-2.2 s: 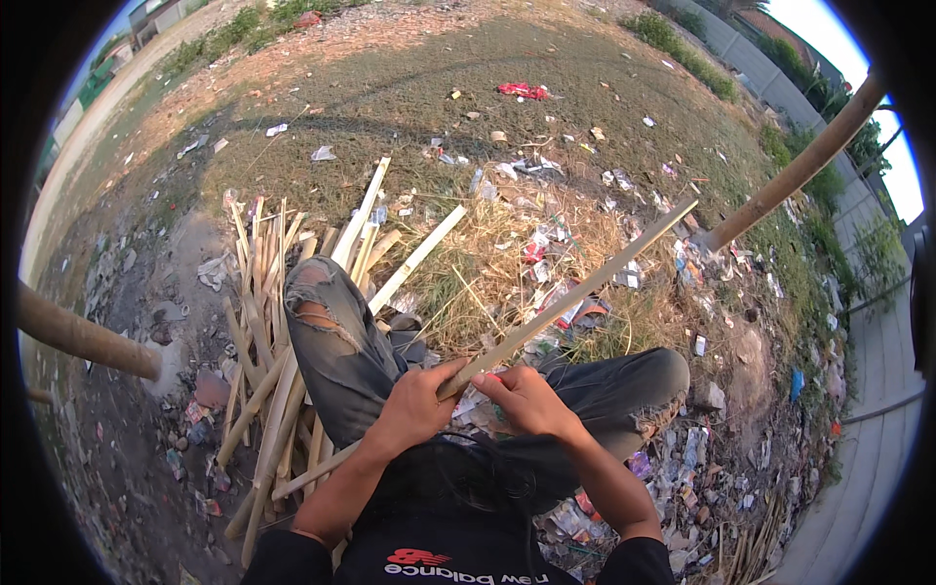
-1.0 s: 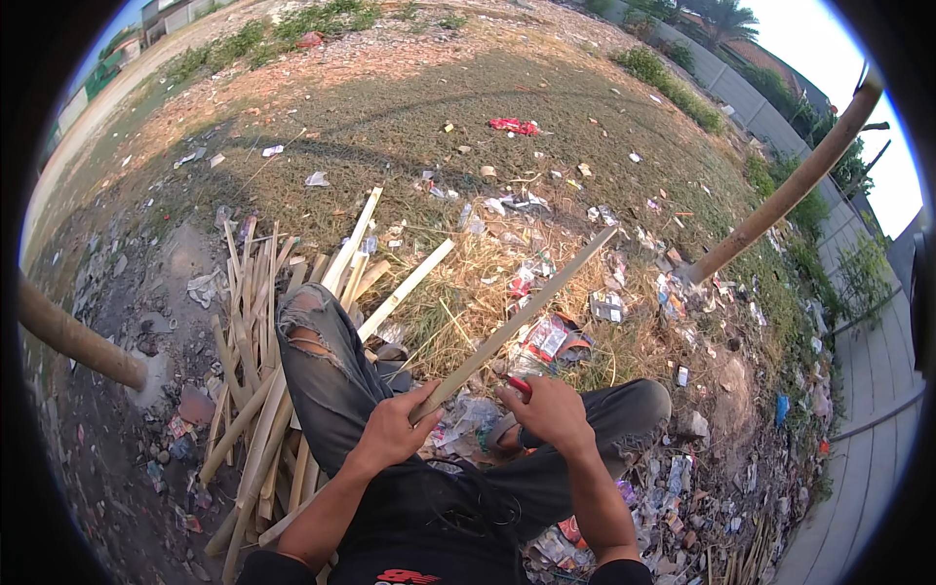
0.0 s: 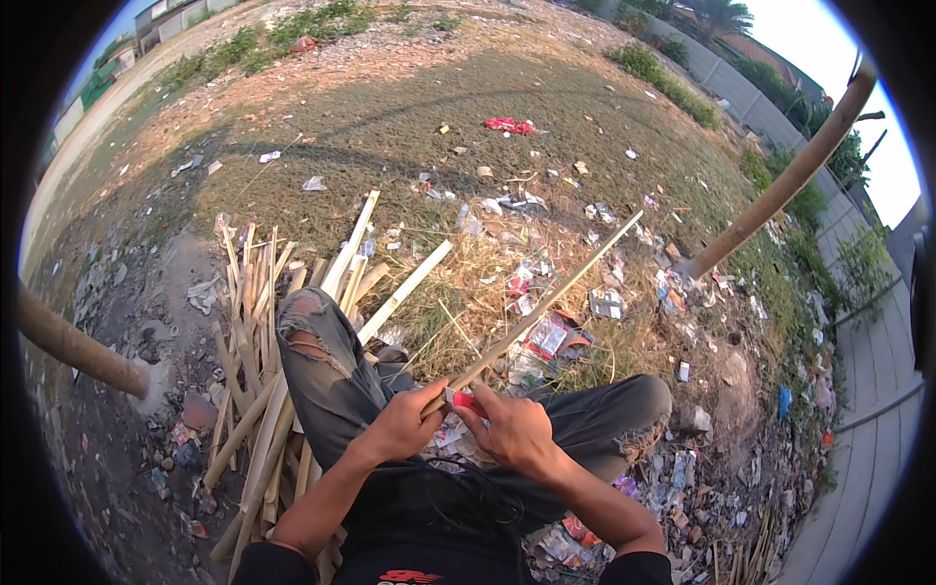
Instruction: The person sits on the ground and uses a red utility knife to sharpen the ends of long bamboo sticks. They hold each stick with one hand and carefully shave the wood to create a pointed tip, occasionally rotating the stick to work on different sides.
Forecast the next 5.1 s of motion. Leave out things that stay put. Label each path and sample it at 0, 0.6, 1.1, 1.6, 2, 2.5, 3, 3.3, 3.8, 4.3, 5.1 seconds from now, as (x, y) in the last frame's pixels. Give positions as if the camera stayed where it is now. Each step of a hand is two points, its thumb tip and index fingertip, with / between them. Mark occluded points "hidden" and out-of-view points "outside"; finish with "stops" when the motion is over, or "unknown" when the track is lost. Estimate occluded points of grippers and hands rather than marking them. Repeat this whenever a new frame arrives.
long flat bamboo strip: (477, 366) (470, 364) (472, 370) (474, 406) (478, 376) (477, 381) (494, 400) (480, 392) (423, 333) (443, 345) (465, 372)
red utility knife: (464, 399) (511, 369) (463, 398) (657, 309) (530, 363) (514, 371) (683, 301) (677, 301) (620, 323) (564, 355) (446, 410)
left hand: (442, 414)/(452, 378) (426, 421)/(432, 396) (439, 412)/(441, 395) (400, 464)/(412, 449) (428, 437)/(436, 418) (430, 440)/(440, 425) (405, 466)/(419, 451) (402, 458)/(411, 438) (376, 432)/(402, 423) (402, 435)/(415, 424) (435, 430)/(440, 424)
right hand: (462, 406)/(481, 395) (503, 376)/(520, 376) (459, 410)/(482, 399) (654, 311)/(652, 325) (523, 375)/(541, 372) (510, 376)/(532, 369) (679, 287)/(680, 305) (668, 296)/(662, 318) (607, 323)/(608, 339) (551, 360)/(567, 366) (442, 419)/(466, 412)

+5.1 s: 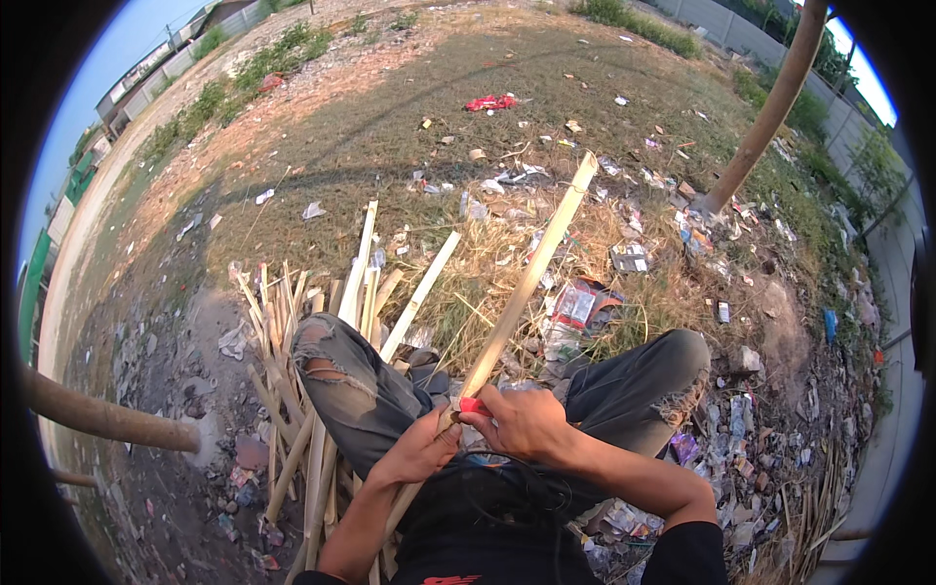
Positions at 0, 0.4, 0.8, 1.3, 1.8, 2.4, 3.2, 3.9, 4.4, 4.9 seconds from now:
long flat bamboo strip: (484, 363) (474, 368) (475, 380) (487, 400) (489, 351) (491, 364) (484, 360) (485, 364) (475, 365) (474, 355)
red utility knife: (471, 405) (572, 300) (497, 361) (565, 317) (632, 269) (539, 336) (541, 306) (494, 388) (499, 413) (492, 378)
left hand: (462, 428)/(470, 419) (440, 451)/(452, 446) (456, 436)/(464, 431) (412, 493)/(415, 482) (456, 425)/(447, 394) (463, 434)/(451, 396) (476, 415)/(456, 378) (489, 422)/(467, 368) (474, 410)/(454, 367) (462, 406)/(446, 370)
right hand: (467, 415)/(493, 403) (562, 308)/(581, 328) (488, 373)/(519, 370) (750, 221)/(731, 252) (625, 275)/(623, 280) (530, 340)/(546, 343) (534, 313)/(543, 324) (480, 402)/(499, 396) (482, 425)/(506, 434) (488, 391)/(505, 384)

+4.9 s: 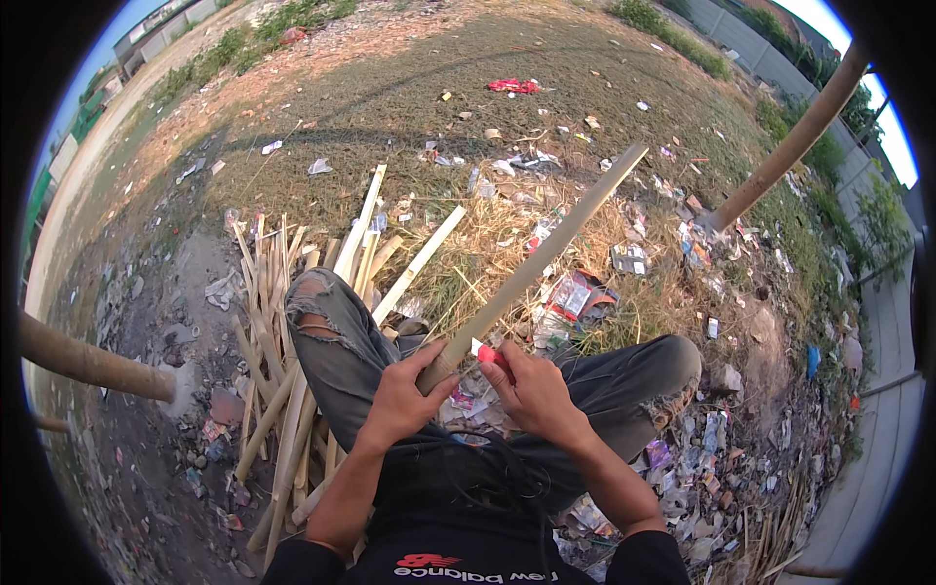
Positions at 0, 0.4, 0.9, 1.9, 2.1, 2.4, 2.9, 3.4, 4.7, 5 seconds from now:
long flat bamboo strip: (472, 331) (476, 340) (483, 326) (481, 343) (482, 344) (499, 349) (502, 335) (476, 346) (481, 368) (490, 374)
red utility knife: (488, 355) (478, 365) (490, 345) (673, 242) (664, 255) (622, 272) (552, 324) (500, 344) (616, 265) (679, 245)
left hand: (455, 380)/(442, 341) (452, 395)/(441, 360) (441, 395)/(431, 358) (405, 421)/(405, 385) (409, 421)/(417, 396) (415, 427)/(431, 410) (438, 410)/(435, 372) (443, 408)/(442, 365) (436, 431)/(438, 395) (429, 436)/(437, 396)
right hand: (484, 369)/(500, 364) (477, 377)/(497, 371) (487, 359)/(508, 353) (672, 242)/(661, 264) (652, 243)/(644, 263) (599, 261)/(589, 276) (520, 316)/(514, 318) (493, 358)/(514, 354) (609, 268)/(613, 279) (682, 240)/(677, 258)

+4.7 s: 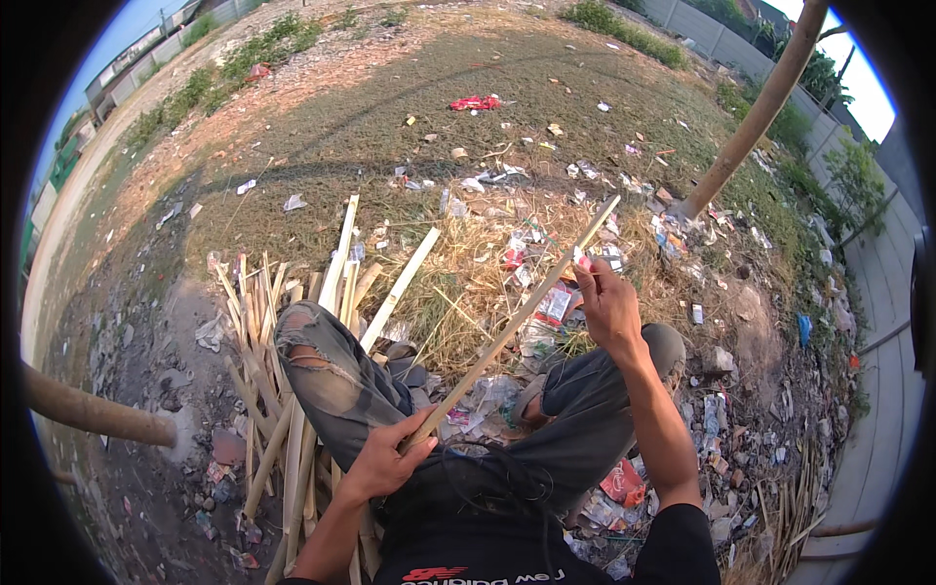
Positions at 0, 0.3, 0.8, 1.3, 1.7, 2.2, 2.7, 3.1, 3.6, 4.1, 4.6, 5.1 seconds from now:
long flat bamboo strip: (468, 380) (477, 384) (378, 313) (133, 359) (384, 329) (448, 357) (474, 349) (453, 331) (447, 331) (446, 330) (466, 351) (448, 335)
red utility knife: (585, 265) (646, 236) (682, 285) (603, 273) (524, 317) (538, 313) (573, 288) (461, 362) (496, 281) (508, 307) (517, 280) (555, 290)
left hand: (432, 445)/(430, 411) (426, 451)/(428, 412) (338, 401)/(322, 365) (108, 408)/(101, 387) (343, 369)/(336, 344) (431, 388)/(437, 365) (417, 418)/(402, 380) (446, 393)/(441, 365) (434, 418)/(427, 383) (436, 407)/(438, 375) (440, 445)/(446, 419) (417, 435)/(413, 407)
right hand: (578, 268)/(585, 279) (647, 231)/(646, 249) (690, 245)/(672, 267) (592, 270)/(586, 290) (486, 318)/(486, 307) (510, 307)/(502, 316) (546, 283)/(536, 292) (459, 369)/(478, 367) (508, 284)/(526, 293) (499, 319)/(517, 320) (512, 300)/(527, 310) (548, 295)/(563, 317)

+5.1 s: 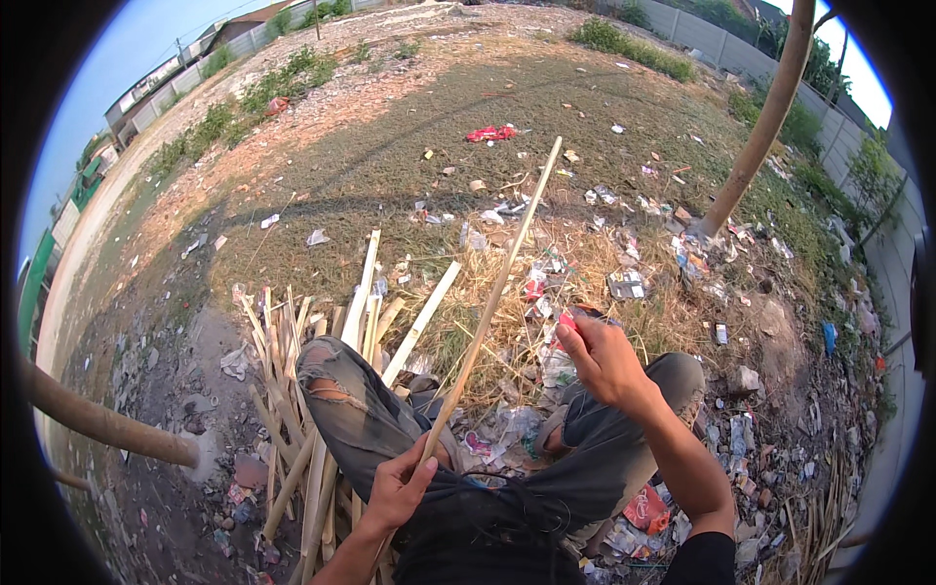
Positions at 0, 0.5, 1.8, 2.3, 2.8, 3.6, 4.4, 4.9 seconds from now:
long flat bamboo strip: (465, 369) (479, 379) (483, 381) (481, 376) (487, 379) (487, 384) (508, 394) (456, 369)
red utility knife: (567, 323) (498, 383) (645, 276) (553, 331) (553, 320) (522, 374) (527, 396) (522, 393)
left hand: (433, 465)/(431, 438) (441, 472)/(434, 441) (396, 484)/(387, 450) (406, 477)/(395, 441) (440, 461)/(427, 427) (447, 460)/(433, 428) (455, 465)/(445, 430) (436, 438)/(417, 407)
right hand: (560, 328)/(578, 349) (502, 383)/(526, 382) (645, 272)/(645, 280) (557, 326)/(567, 333) (546, 331)/(553, 343) (505, 378)/(523, 390) (510, 403)/(544, 430) (501, 407)/(529, 422)

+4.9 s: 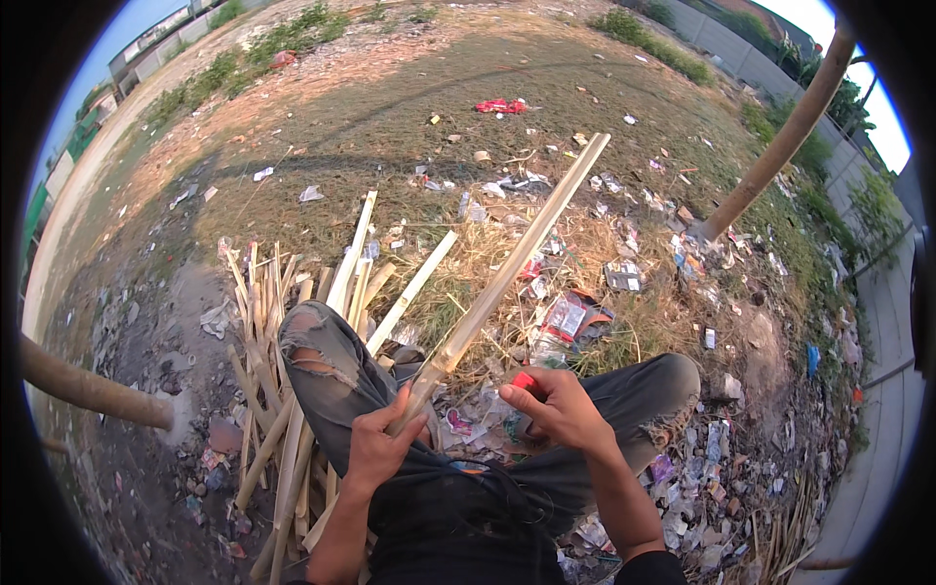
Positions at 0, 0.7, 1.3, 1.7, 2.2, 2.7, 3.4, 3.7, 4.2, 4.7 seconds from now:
long flat bamboo strip: (453, 348) (481, 363) (497, 370) (465, 346) (481, 353) (482, 355) (495, 365) (504, 378) (474, 360) (484, 368)
red utility knife: (524, 382) (516, 360) (521, 376) (519, 373) (503, 362) (522, 362) (519, 372) (519, 371) (519, 370) (500, 384)
left hand: (426, 420)/(408, 384) (447, 432)/(433, 394) (448, 440)/(437, 402) (437, 422)/(419, 386) (447, 432)/(429, 395) (450, 428)/(433, 390) (451, 444)/(437, 407) (457, 452)/(447, 417) (445, 436)/(428, 400) (443, 444)/(429, 407)
right hand: (502, 395)/(527, 413) (504, 361)/(514, 371) (500, 388)/(533, 416) (493, 390)/(523, 390) (481, 368)/(502, 379) (486, 375)/(519, 371) (500, 372)/(523, 411) (512, 388)/(543, 420) (484, 384)/(513, 389) (481, 392)/(501, 398)

